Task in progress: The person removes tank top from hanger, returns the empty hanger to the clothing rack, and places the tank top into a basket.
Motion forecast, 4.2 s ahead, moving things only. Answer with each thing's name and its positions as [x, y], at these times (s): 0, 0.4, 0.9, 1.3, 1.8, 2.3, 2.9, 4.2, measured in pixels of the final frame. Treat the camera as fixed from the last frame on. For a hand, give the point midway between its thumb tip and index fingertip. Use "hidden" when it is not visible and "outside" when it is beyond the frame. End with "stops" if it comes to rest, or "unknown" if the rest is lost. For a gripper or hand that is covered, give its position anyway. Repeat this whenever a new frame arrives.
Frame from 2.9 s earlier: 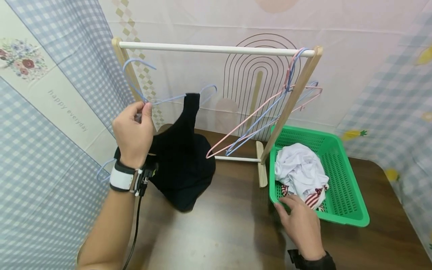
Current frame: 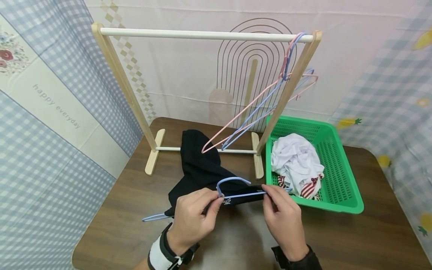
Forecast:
blue hanger: [224, 198] [222, 198] [219, 200] [210, 199] [202, 195] [190, 177] [153, 135] hidden
black tank top: [203, 174] [203, 174] [206, 176] [212, 179] [212, 186] [209, 188] [209, 189] hidden
left hand: [224, 199] [221, 198] [217, 202] [209, 198] [195, 187] [165, 172] [123, 160] unknown
right hand: [264, 191] [267, 192] [277, 189] [287, 187] [276, 193] [265, 200] [265, 203] unknown

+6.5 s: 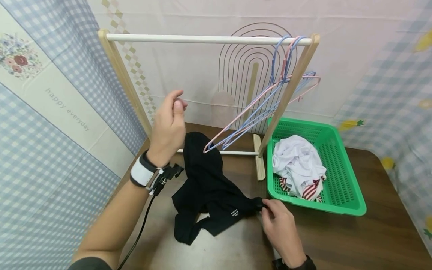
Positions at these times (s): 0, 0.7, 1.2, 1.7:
left hand: [186, 97] [211, 164] [209, 175] unknown
right hand: [263, 204] [235, 201] [234, 203] unknown

